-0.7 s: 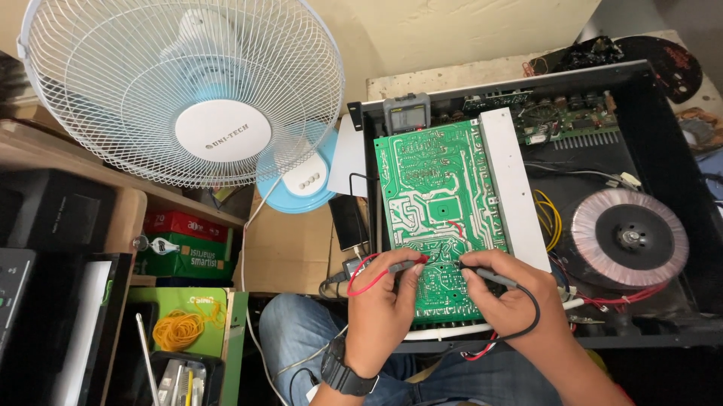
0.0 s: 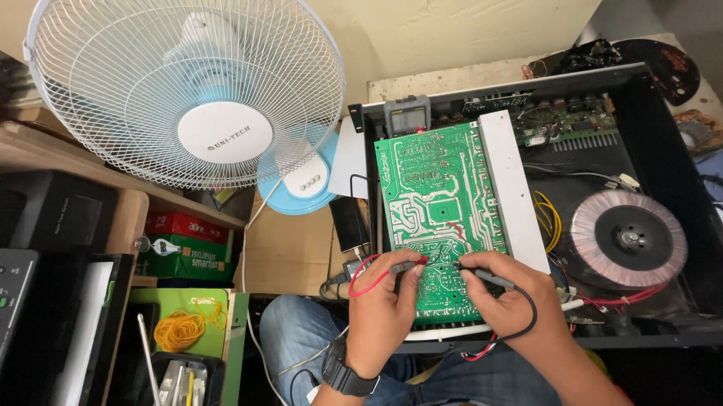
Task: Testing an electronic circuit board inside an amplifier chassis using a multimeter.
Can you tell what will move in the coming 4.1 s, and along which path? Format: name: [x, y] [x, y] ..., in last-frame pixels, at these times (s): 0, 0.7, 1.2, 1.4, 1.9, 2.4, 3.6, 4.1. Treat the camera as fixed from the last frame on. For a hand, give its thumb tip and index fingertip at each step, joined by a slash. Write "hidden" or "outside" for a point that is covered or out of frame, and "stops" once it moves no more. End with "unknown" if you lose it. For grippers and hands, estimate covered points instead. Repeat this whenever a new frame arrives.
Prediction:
red multimeter probe: [402, 266] [398, 264] [377, 265] [375, 270] [376, 280] stops
black multimeter probe: [489, 276] [489, 276] [481, 277] [476, 267] stops
left hand: [416, 266]/[419, 259] [411, 265]/[416, 258] [390, 264]/[397, 258] [388, 269]/[390, 260] [388, 280]/[392, 277] stops
right hand: [468, 278]/[461, 263] [469, 276]/[462, 264] [459, 279]/[451, 261] [455, 270]/[449, 256] stops

